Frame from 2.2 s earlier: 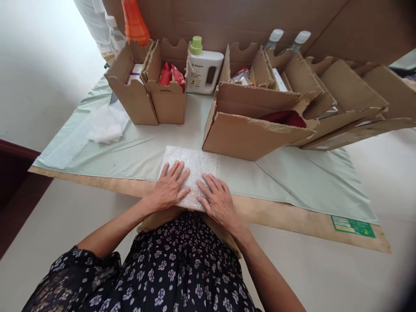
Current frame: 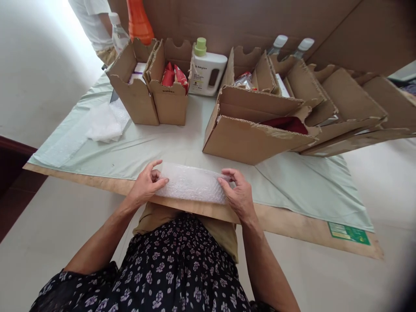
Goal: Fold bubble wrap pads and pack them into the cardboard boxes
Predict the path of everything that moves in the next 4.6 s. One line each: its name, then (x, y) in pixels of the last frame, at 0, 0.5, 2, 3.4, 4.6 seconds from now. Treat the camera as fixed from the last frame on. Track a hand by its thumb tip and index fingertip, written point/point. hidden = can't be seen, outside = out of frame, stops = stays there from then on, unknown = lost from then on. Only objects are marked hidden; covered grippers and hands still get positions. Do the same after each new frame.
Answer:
bubble wrap sheet: (192, 183) (176, 178) (182, 173) (182, 168) (186, 170)
left hand: (168, 179)/(163, 165) (172, 197)/(168, 199) (172, 185)/(174, 178) (173, 179)/(176, 172) (178, 182)/(183, 171)
right hand: (221, 178)/(220, 173) (186, 160)/(175, 148) (199, 193)/(196, 182) (195, 186)/(188, 179) (197, 172)/(192, 170)

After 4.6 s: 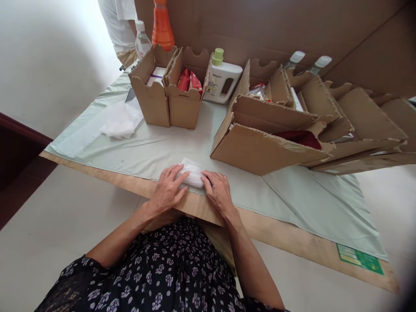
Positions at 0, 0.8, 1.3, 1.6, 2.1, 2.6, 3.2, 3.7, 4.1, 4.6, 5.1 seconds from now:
bubble wrap sheet: (192, 173) (192, 173) (185, 179) (189, 179) (194, 182) (211, 179) (249, 179) (354, 132) (312, 129) (297, 136) (275, 144)
left hand: (184, 185)/(190, 174) (187, 179)/(179, 167) (193, 181)/(192, 173) (196, 181)/(192, 170) (205, 180)/(200, 172) (222, 177)/(217, 169) (236, 143)/(251, 117) (241, 146)/(250, 140) (236, 153)/(243, 151) (232, 153)/(239, 153) (231, 148)/(240, 149)
right hand: (203, 177)/(198, 174) (202, 181)/(201, 175) (193, 195)/(193, 188) (199, 196)/(199, 190) (196, 199)/(201, 182) (216, 195)/(221, 182) (255, 194)/(258, 180) (345, 168)/(375, 146) (317, 151)/(322, 132) (306, 151)/(298, 144) (285, 141)/(278, 143)

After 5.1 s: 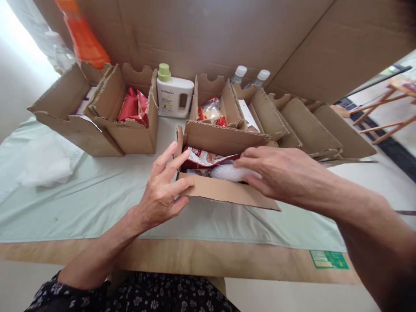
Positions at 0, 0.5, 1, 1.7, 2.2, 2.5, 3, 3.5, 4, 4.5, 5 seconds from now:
bubble wrap sheet: (230, 173) (218, 171) (217, 171) (180, 114) stops
cardboard box with maroon and white packets: (226, 166) (224, 166) (225, 167) (207, 191) (269, 206) (225, 185) (186, 201) (156, 197) (153, 183) (163, 177) (178, 136)
left hand: (185, 185)/(193, 187) (185, 186)/(192, 188) (181, 189)/(192, 178) (170, 220)/(157, 184) (183, 238)/(163, 191) (170, 237)/(143, 189) (143, 254)/(100, 223) (153, 288)/(143, 265) (161, 271)/(170, 249) (171, 261)/(183, 240) (188, 197)/(196, 180)
right hand: (239, 168)/(234, 168) (228, 173)/(220, 167) (238, 175)/(231, 165) (228, 230)/(233, 210) (266, 246)/(289, 221) (249, 237)/(265, 211) (222, 231)/(228, 201) (200, 163)/(198, 143) (191, 134)/(183, 122) (202, 137)/(194, 123) (205, 162)/(193, 152)

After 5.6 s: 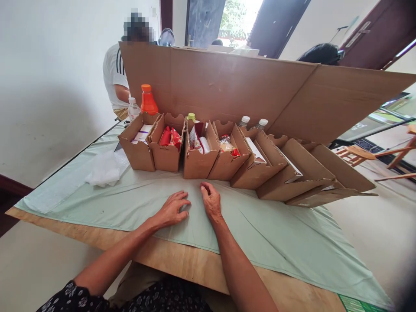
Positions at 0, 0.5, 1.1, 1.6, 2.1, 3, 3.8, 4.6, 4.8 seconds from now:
cardboard box with red packets: (168, 143) (168, 143) (165, 143) (184, 198) (207, 222) (230, 184) (229, 182) (222, 186) (222, 186)
bubble wrap sheet: (107, 168) (107, 168) (107, 168) (107, 168) (107, 168) (107, 168) (101, 167) (154, 226) (174, 253)
left hand: (184, 212)/(191, 204) (179, 216)/(187, 210) (172, 201)/(176, 193) (138, 208)/(131, 193) (169, 227)/(169, 211) (177, 222)/(183, 205) (120, 185)/(116, 173) (148, 233)/(158, 230) (165, 248)/(175, 250)
right hand: (202, 186)/(199, 184) (181, 174)/(182, 170) (170, 150)/(166, 151) (222, 227)/(214, 221) (232, 276)/(240, 245) (231, 221)/(234, 218) (231, 219)/(234, 217) (199, 256)/(202, 231) (188, 248)/(187, 242)

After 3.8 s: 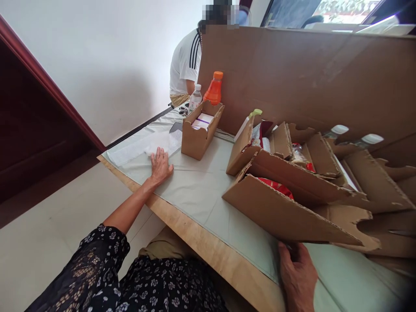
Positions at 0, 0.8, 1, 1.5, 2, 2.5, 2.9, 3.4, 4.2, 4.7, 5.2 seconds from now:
cardboard box with red packets: (289, 201) (297, 207) stops
bubble wrap sheet: (160, 145) (213, 213) (222, 245) (249, 245) (255, 264) (244, 256) (243, 256) (249, 250) (249, 249) (248, 248) (243, 248)
left hand: (170, 165)/(169, 154) (205, 217)/(214, 218) (222, 238)/(232, 244) (210, 221)/(213, 222) (214, 242)/(214, 239) (208, 225)/(214, 222) (213, 232)/(215, 231) (212, 224)/(222, 217) (227, 209)/(227, 184) (208, 224)/(212, 211) (211, 221)/(214, 205)
right hand: (280, 241)/(282, 240) (241, 260)/(250, 239) (227, 246)/(226, 240) (283, 275)/(276, 271) (296, 277)/(288, 271) (286, 268)/(277, 265) (282, 264)/(275, 266) (291, 266)/(282, 263) (306, 245)/(302, 237) (296, 251)/(295, 239) (279, 261)/(281, 252)

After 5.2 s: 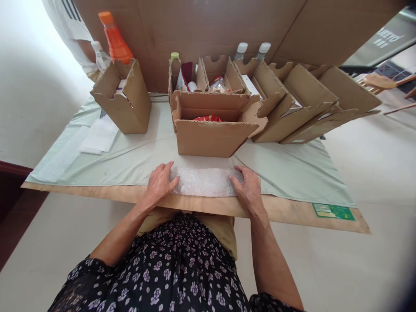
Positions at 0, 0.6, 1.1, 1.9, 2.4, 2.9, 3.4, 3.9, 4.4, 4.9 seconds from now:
bubble wrap sheet: (204, 181) (201, 181) (202, 183) (197, 182) (204, 184) (189, 190) (197, 183) stops
left hand: (175, 177)/(174, 163) (166, 173)/(169, 164) (174, 189)/(179, 179) (163, 191)/(167, 189) (174, 178)/(176, 179) (176, 200)/(179, 193) (174, 189)/(177, 185) (184, 195)/(189, 191) (190, 201)/(195, 200) (189, 197)/(194, 196)
right hand: (231, 175)/(232, 169) (235, 175)/(234, 166) (223, 187)/(222, 178) (218, 193)/(214, 187) (232, 183)/(231, 184) (210, 176)/(205, 164) (200, 197)/(197, 196) (202, 197)/(200, 196) (200, 210)/(202, 196) (205, 205)/(202, 202)

